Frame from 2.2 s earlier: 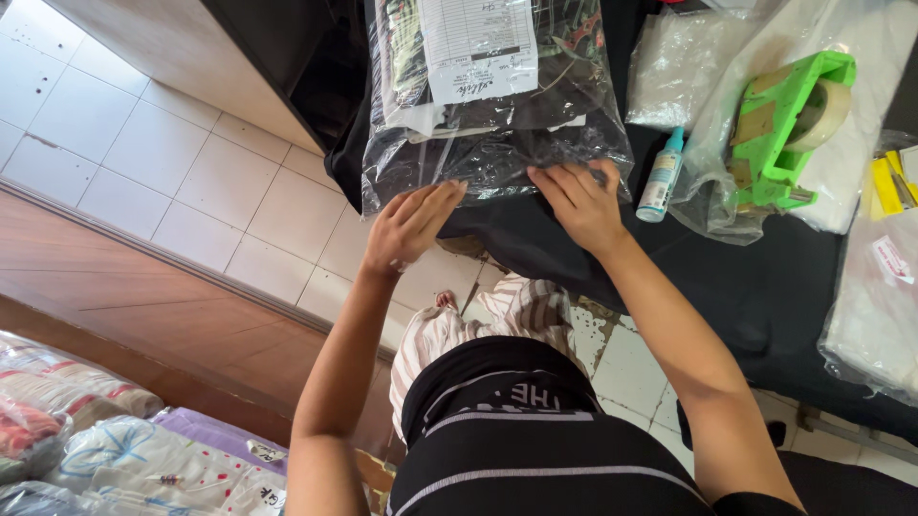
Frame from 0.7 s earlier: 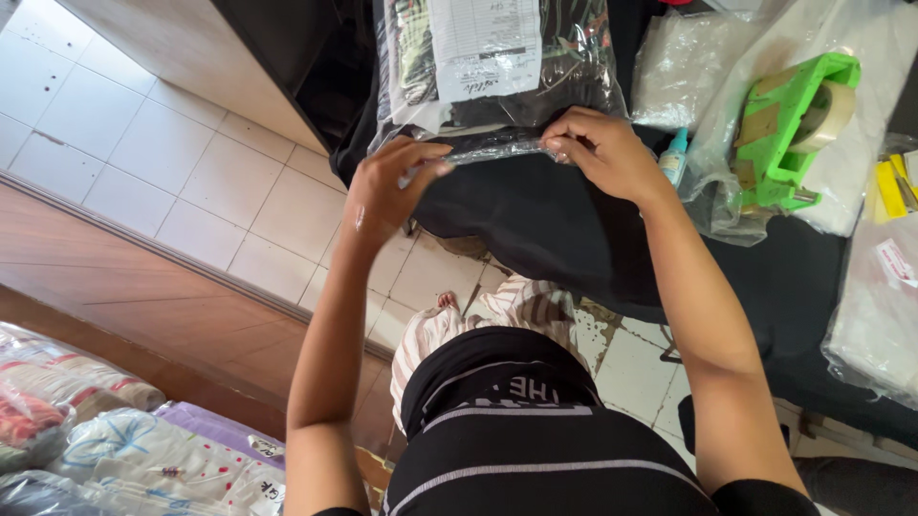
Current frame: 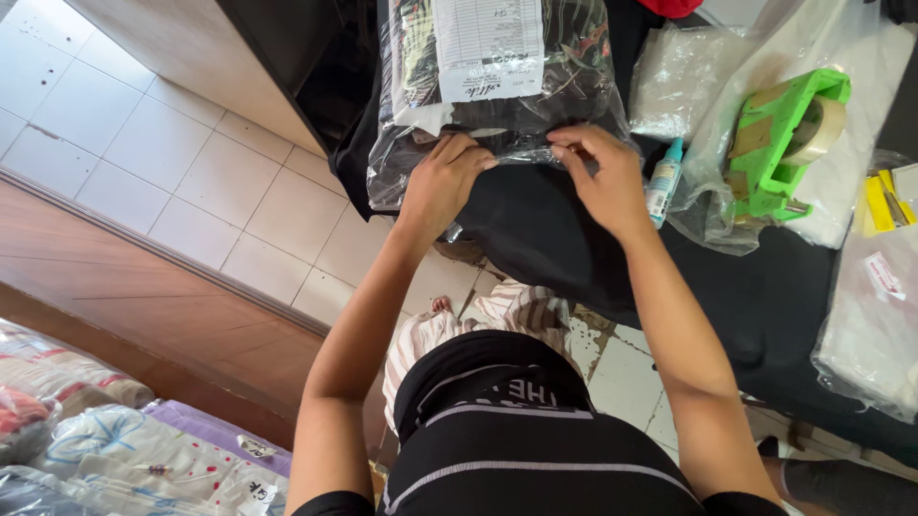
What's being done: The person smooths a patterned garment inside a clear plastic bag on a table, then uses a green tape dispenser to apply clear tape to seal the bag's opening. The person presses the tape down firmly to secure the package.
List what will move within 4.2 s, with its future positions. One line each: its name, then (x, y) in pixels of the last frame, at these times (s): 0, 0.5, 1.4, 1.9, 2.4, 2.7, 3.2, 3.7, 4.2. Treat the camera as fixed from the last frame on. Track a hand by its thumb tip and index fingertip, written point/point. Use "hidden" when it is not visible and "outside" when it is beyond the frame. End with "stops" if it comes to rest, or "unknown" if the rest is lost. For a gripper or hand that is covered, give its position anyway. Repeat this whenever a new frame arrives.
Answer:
strip of clear tape: (411, 218) (441, 215) (450, 209) (455, 209) (456, 207) (457, 207) (459, 206) (452, 207) (429, 193)
left hand: (489, 165)/(486, 159) (488, 164)/(488, 159) (482, 157)/(491, 137) (480, 143)/(488, 139) (503, 177)/(509, 153) (476, 146)/(488, 124) (482, 134)/(482, 126) (484, 139)/(481, 131) (463, 150)/(483, 125)
right hand: (557, 152)/(554, 138) (525, 171)/(512, 151) (522, 150)/(518, 140) (499, 162)/(508, 133) (524, 146)/(508, 133) (509, 140)/(519, 133) (504, 153)/(510, 133) (526, 138)/(509, 125) (518, 139)/(510, 130)

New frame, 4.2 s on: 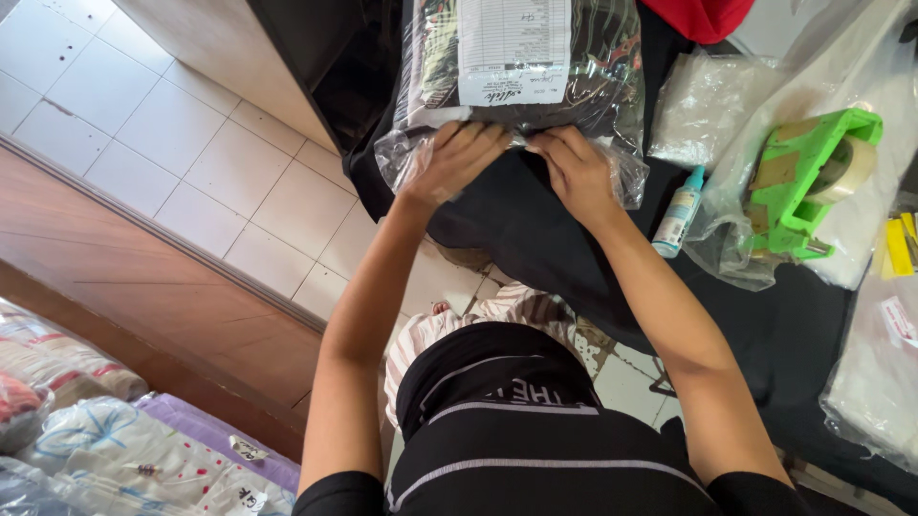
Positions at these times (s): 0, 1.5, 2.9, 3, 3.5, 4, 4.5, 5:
strip of clear tape: (445, 195) (485, 216) hidden hidden hidden hidden hidden hidden
left hand: (483, 155)/(506, 133) (513, 131)/(502, 135) (503, 138)/(503, 128) (505, 137)/(503, 127) (507, 140)/(503, 127) (503, 139)/(505, 128) (504, 143)/(505, 135) (511, 132)/(499, 135)
right hand: (540, 150)/(534, 140) (488, 222)/(484, 219) (524, 154)/(523, 138) (525, 149)/(522, 136) (511, 146)/(531, 129) (524, 156)/(539, 140) (541, 142)/(556, 139) (540, 135)/(559, 133)

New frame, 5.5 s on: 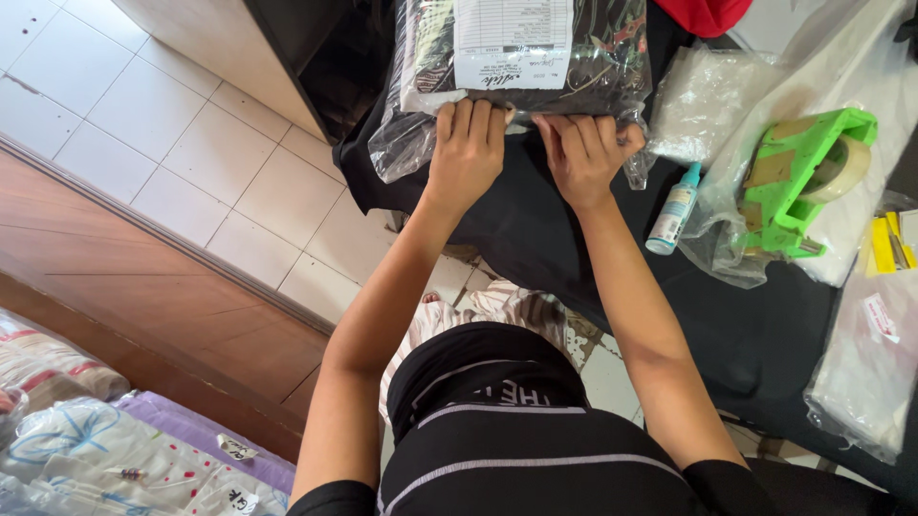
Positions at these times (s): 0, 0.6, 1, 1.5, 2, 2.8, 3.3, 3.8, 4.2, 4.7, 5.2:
clear plastic bag with patterned garment: (519, 54) (519, 52) (521, 53) (525, 56) (524, 52) (528, 55) (523, 59) (505, 50) (491, 49) (490, 53) (441, 36)
left hand: (507, 113)/(493, 119) (506, 112)/(494, 117) (507, 117)/(496, 118) (503, 126)/(500, 116) (506, 118)/(497, 118) (511, 123)/(506, 98) (541, 137)/(549, 88) (512, 134)/(506, 85) (516, 142)/(551, 118) (550, 125)/(554, 111) (671, 192)/(685, 174)
right hand: (538, 115)/(554, 123) (546, 123)/(533, 113) (531, 131)/(539, 110) (522, 118)/(564, 109) (526, 104)/(564, 102) (547, 96)/(566, 98) (612, 165)/(636, 165) (547, 169)/(575, 144) (565, 152)/(573, 143) (570, 130)/(578, 121) (744, 199)/(754, 193)

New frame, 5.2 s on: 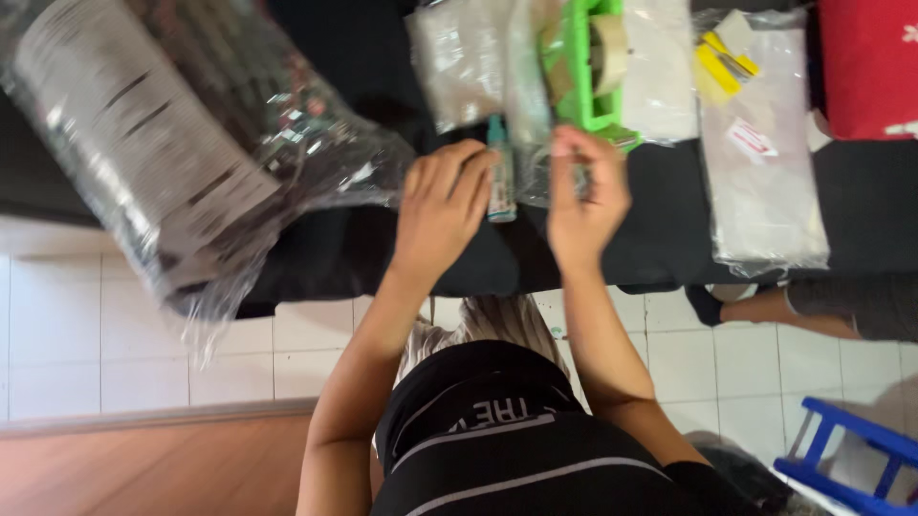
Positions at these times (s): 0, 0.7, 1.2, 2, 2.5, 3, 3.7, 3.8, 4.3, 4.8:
strip of clear tape: hidden hidden (623, 180) (605, 185) (600, 199) (574, 214) (533, 237) (533, 240) stops
left hand: (489, 179)/(489, 157) (598, 186)/(592, 154) (595, 182)/(586, 159) (593, 184)/(587, 158) (567, 174)/(590, 152) (568, 173)/(597, 151) (566, 181)/(582, 152) (560, 181)/(576, 152) (561, 181)/(578, 148) (585, 202)/(586, 148)
right hand: (559, 146)/(564, 136) (622, 139)/(619, 147) (633, 189)/(629, 205) (616, 184)/(606, 211) (610, 187)/(600, 211) (598, 223)/(587, 228) (536, 229)/(536, 245) (538, 231)/(535, 247) (541, 231)/(529, 247) (638, 159)/(642, 157)

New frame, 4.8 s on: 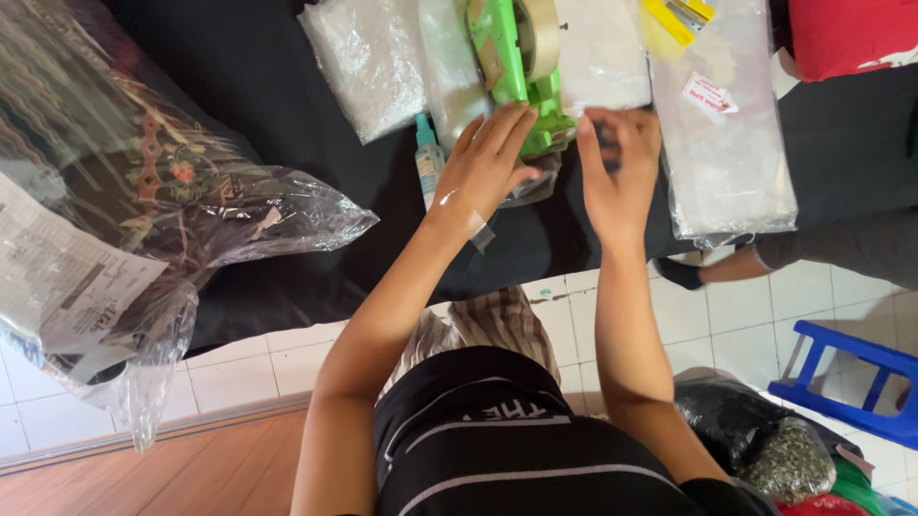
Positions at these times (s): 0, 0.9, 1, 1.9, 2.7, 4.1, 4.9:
green tape dispenser: (519, 54) (535, 44) (555, 48) (540, 44) (540, 44) (536, 49) (612, 54)
strip of clear tape: (479, 232) (487, 224) (477, 220) (504, 221) (507, 212) (508, 216) (490, 246)
strip of clear tape: hidden (568, 137) (569, 138) (575, 140) (570, 141) (552, 150) (511, 199)
left hand: (534, 177)/(526, 117) (530, 149)/(502, 140) (527, 144)/(494, 137) (548, 149)/(546, 116) (542, 155)/(534, 87) (536, 150)/(532, 102) (529, 177)/(543, 113)
right hand: (580, 126)/(586, 120) (577, 137)/(579, 161) (585, 142)/(586, 171) (594, 146)/(585, 167) (585, 139)/(584, 173) (560, 147)/(560, 179) (516, 204)/(522, 208)

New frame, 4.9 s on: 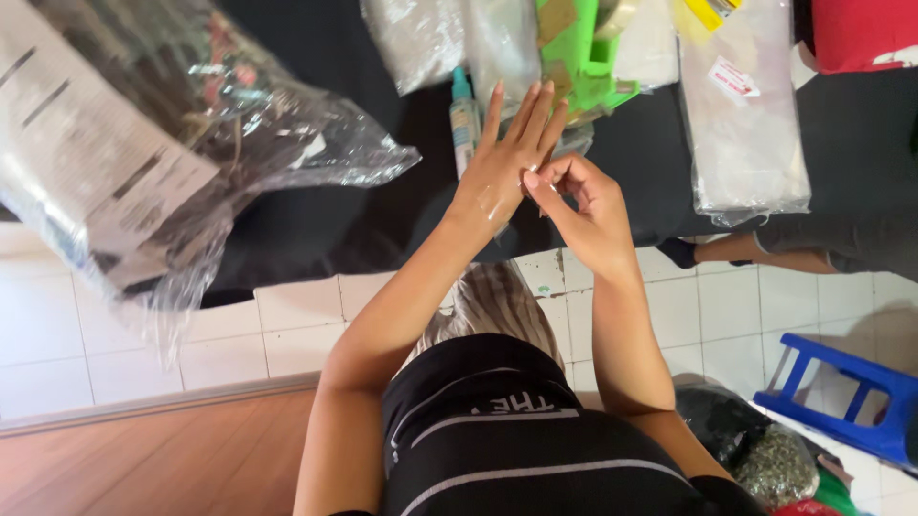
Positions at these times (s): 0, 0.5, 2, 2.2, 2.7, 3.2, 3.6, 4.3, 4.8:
clear plastic bag with patterned garment: (151, 115) (151, 115) (242, 90) (243, 99) (239, 103) (243, 105) (237, 110) (239, 113) (246, 107)
strip of clear tape: (499, 226) hidden hidden hidden (364, 237) hidden hidden hidden (371, 223)
strip of clear tape: (528, 176) (501, 213) (376, 194) (379, 196) (373, 196) (382, 209) (380, 198) (352, 222) hidden
left hand: (542, 161)/(562, 98) (496, 171)/(507, 113) (350, 154)/(350, 119) (346, 149)/(345, 122) (344, 143)/(339, 124) (370, 142)/(350, 122) (348, 132)/(343, 124) (338, 132)/(340, 118) (352, 126)/(346, 116)
right hand: (532, 181)/(537, 187) (499, 202)/(504, 209) (397, 112)/(397, 103) (388, 136)/(382, 124) (395, 132)/(380, 125) (388, 110)/(378, 108) (468, 46)/(458, 27) (378, 235)/(376, 230) (407, 183)/(408, 159)

